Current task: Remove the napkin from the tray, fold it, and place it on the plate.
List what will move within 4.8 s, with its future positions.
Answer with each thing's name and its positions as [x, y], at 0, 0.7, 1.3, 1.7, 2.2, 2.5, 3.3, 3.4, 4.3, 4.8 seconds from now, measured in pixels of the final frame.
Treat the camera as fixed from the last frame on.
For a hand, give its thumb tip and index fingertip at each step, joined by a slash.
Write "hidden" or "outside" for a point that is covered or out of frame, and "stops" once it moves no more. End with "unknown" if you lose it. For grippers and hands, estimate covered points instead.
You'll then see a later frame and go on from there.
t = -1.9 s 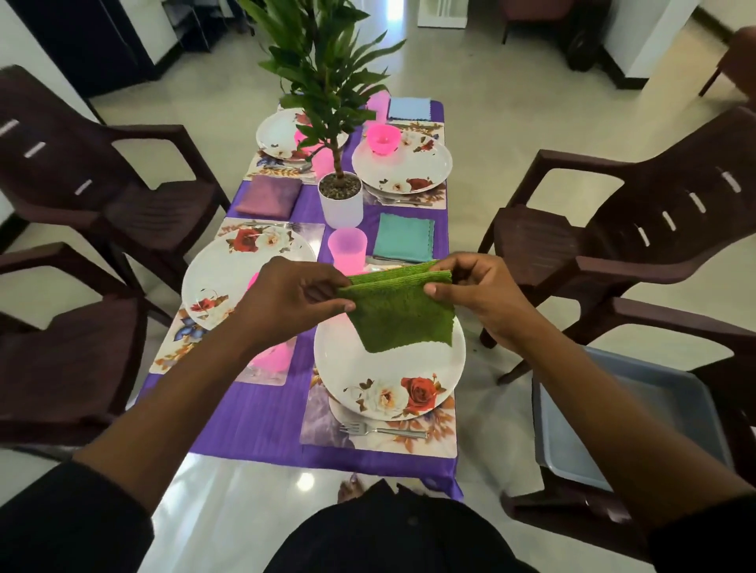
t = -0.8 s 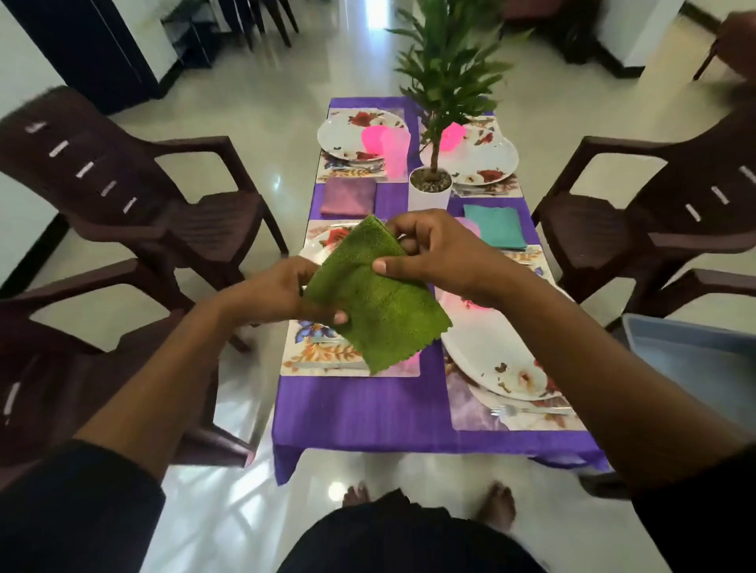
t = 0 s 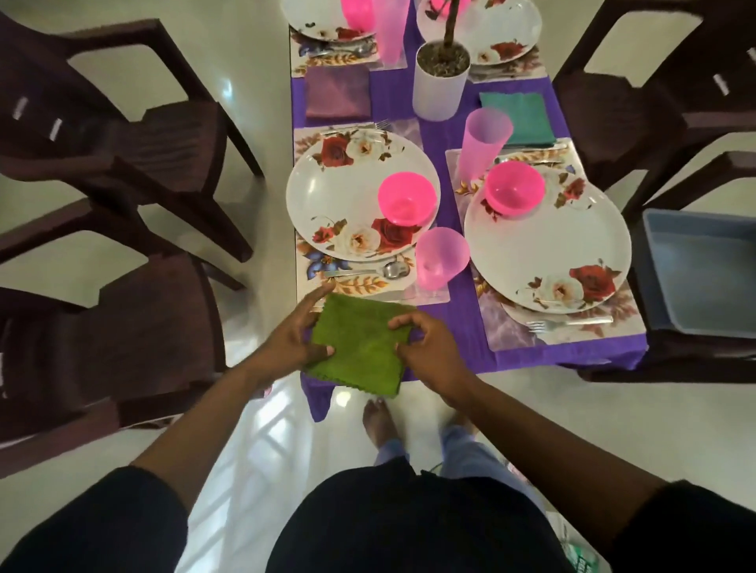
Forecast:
green cloth napkin: [360, 344] [369, 336] [372, 336] [364, 338] [367, 338] [366, 338] [366, 338] [370, 337] [377, 338] [379, 327]
left hand: [332, 355]/[334, 291] [353, 367]/[340, 311] [358, 373]/[355, 314] [337, 322]/[327, 297] [340, 335]/[321, 299] [342, 330]/[321, 298] [344, 326]/[333, 294] [349, 340]/[341, 304] [356, 348]/[351, 316] [546, 361]/[544, 360]
right hand: [401, 350]/[390, 327] [402, 344]/[398, 314] [396, 374]/[385, 324] [393, 346]/[393, 307] [380, 338]/[394, 302] [371, 334]/[391, 293] [378, 334]/[391, 299] [389, 345]/[392, 305] [410, 359]/[406, 320] [570, 342]/[554, 340]

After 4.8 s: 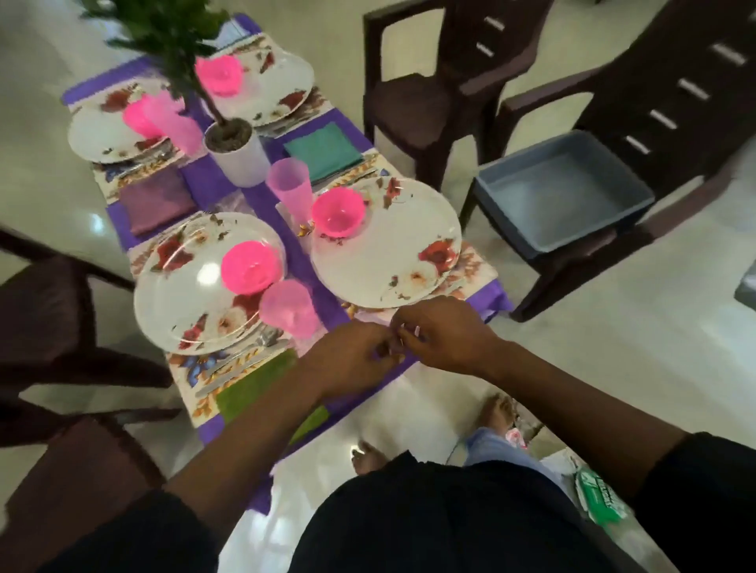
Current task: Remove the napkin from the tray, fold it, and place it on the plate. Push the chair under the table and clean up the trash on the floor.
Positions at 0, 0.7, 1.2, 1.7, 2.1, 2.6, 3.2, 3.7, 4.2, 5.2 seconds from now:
brown plastic armchair: [614, 177] [614, 177] [614, 177] [614, 177] [619, 168] [614, 161] [591, 174] [546, 183] [541, 189] [547, 172]
grey plastic tray: [563, 190] [563, 190] [563, 190] [563, 190] [542, 197] [542, 193] [527, 211] [490, 224] [486, 226] [503, 207]
left hand: [396, 356]/[398, 355] [600, 274]/[604, 276] [642, 206]/[631, 211] [657, 201]/[639, 201] [692, 217]/[651, 218] [680, 225]/[651, 223] [652, 248]/[622, 240] [605, 260]/[581, 254] [593, 262]/[570, 256] [642, 127]/[625, 131]
right hand: [402, 332]/[398, 334] [661, 258]/[652, 258] [689, 197]/[678, 189] [687, 175]/[686, 172] [707, 205]/[680, 199] [704, 209]/[688, 205] [675, 229]/[657, 222] [625, 241]/[607, 235] [616, 245]/[599, 239] [654, 68]/[633, 64]

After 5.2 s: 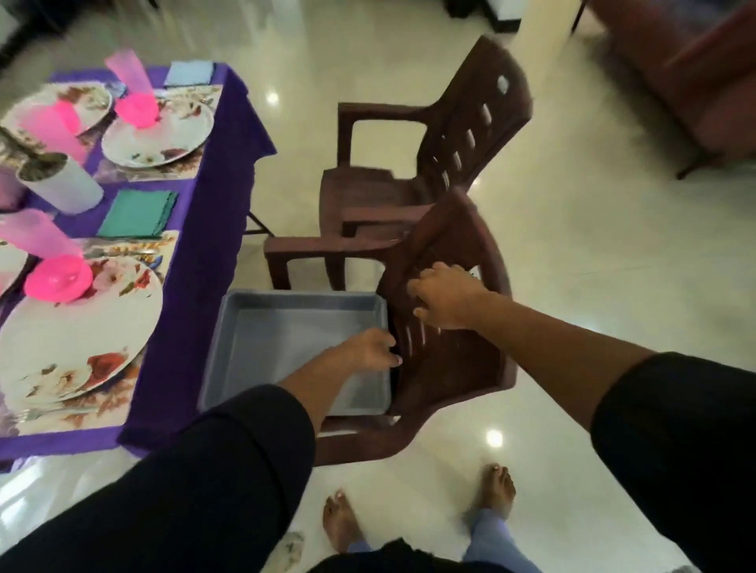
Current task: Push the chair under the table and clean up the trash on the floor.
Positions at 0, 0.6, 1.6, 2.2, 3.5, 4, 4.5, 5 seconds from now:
brown plastic armchair: [399, 348] [399, 348] [400, 342] [403, 324] stops
grey plastic tray: [298, 348] [298, 348] [313, 342] [313, 336] [302, 349] stops
brown plastic armchair: [413, 189] [413, 189] [413, 189] [413, 189] [413, 189] [420, 190] [416, 183] [389, 169]
left hand: [395, 362]/[392, 355] [467, 307]/[465, 316] [442, 357]/[441, 372] [441, 340]/[437, 369] [494, 132]/[499, 134] [472, 150]/[461, 167] [462, 153]/[458, 175] [422, 149]/[421, 169]
right hand: [414, 310]/[413, 291] [480, 276]/[476, 272] [427, 258]/[406, 249] [418, 239]/[409, 237] [483, 125]/[475, 130] [462, 91]/[451, 98] [451, 95]/[438, 94] [418, 86]/[412, 86]

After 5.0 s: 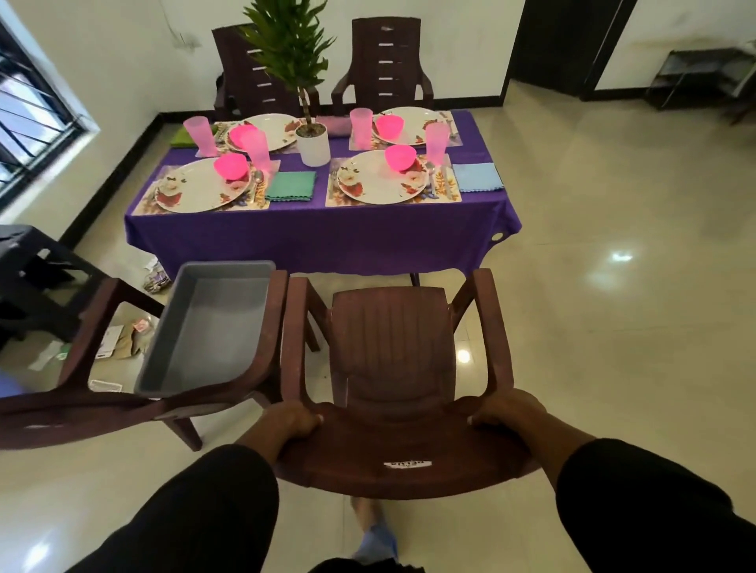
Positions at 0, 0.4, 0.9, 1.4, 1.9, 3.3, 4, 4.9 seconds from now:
brown plastic armchair: [396, 402] [394, 387] [399, 388] [398, 381] [391, 383] [321, 372] [321, 372] hidden
left hand: [319, 413]/[303, 416] [316, 386]/[304, 391] [329, 368]/[316, 374] [331, 363]/[318, 370] [337, 358]/[324, 353] [541, 265]/[544, 265] [540, 177]/[544, 178] [510, 90]/[511, 90]
right hand: [473, 420]/[489, 415] [454, 386]/[477, 382] [459, 375]/[485, 369] [464, 361]/[486, 356] [467, 358]/[477, 349] [584, 252]/[582, 255] [577, 160]/[575, 164] [526, 88]/[524, 92]

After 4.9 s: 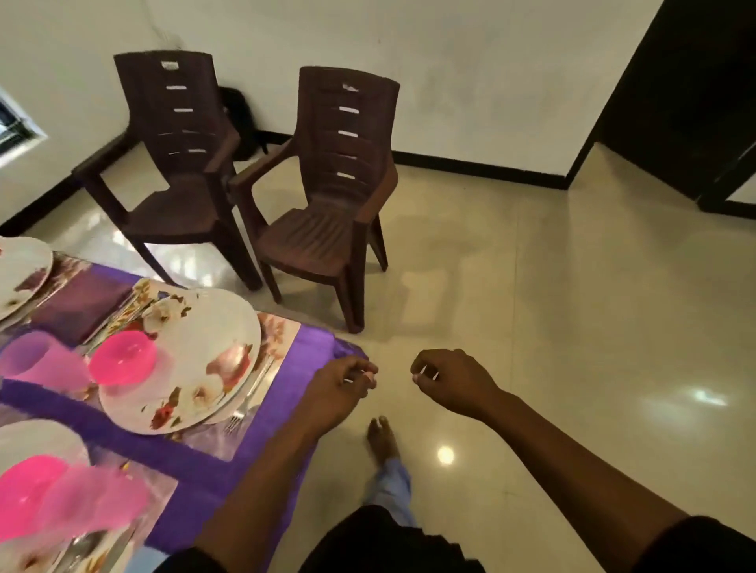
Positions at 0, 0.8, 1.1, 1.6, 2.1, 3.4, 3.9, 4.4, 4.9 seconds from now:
brown plastic armchair: [331, 207] [331, 207] [343, 177] [342, 186] [334, 184] [326, 233] [324, 239] [326, 228] [327, 190]
left hand: [369, 374]/[376, 372] [369, 179]/[365, 182] [374, 198]/[359, 205] [382, 216]/[367, 218] [376, 213]/[364, 215] [381, 290]/[365, 286] [377, 296]/[361, 291] [383, 285]/[360, 289] [359, 214]/[354, 224]
right hand: [414, 377]/[415, 376] [392, 175]/[392, 174] [388, 174]/[381, 172] [395, 189]/[383, 192] [389, 192]/[380, 196] [391, 258]/[381, 258] [387, 264]/[377, 263] [386, 257]/[368, 260] [321, 169]/[311, 169]

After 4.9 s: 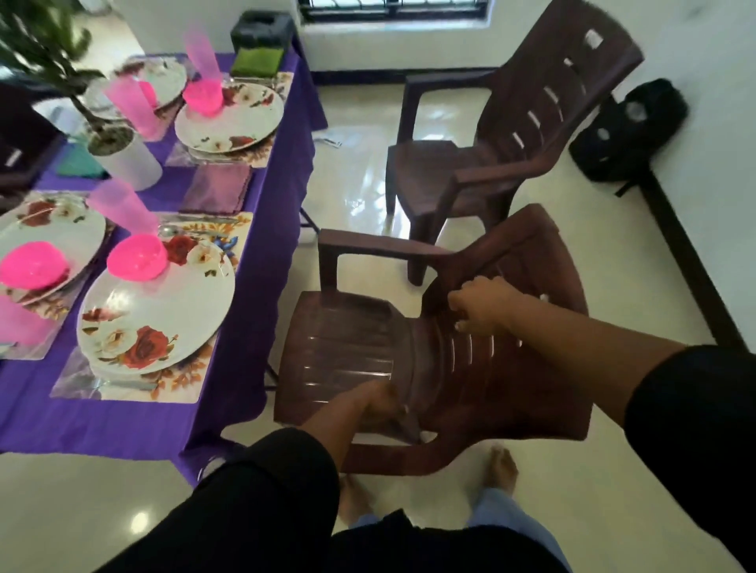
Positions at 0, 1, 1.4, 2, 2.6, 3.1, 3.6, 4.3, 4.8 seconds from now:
brown plastic armchair: [425, 348] [456, 347] [442, 355] [445, 344] [441, 340] [440, 345] [394, 312] stops
brown plastic armchair: [490, 154] [490, 154] [490, 154] [490, 154] [490, 154] [490, 154] [490, 154] [490, 154] [535, 97]
right hand: [454, 325]/[455, 308] [514, 258]/[495, 247] [496, 268]/[477, 256] [483, 271]/[463, 259] [472, 251]/[465, 246] [473, 240]/[461, 232] [521, 136]/[525, 138] [582, 63]/[573, 65] [552, 50]/[541, 50]

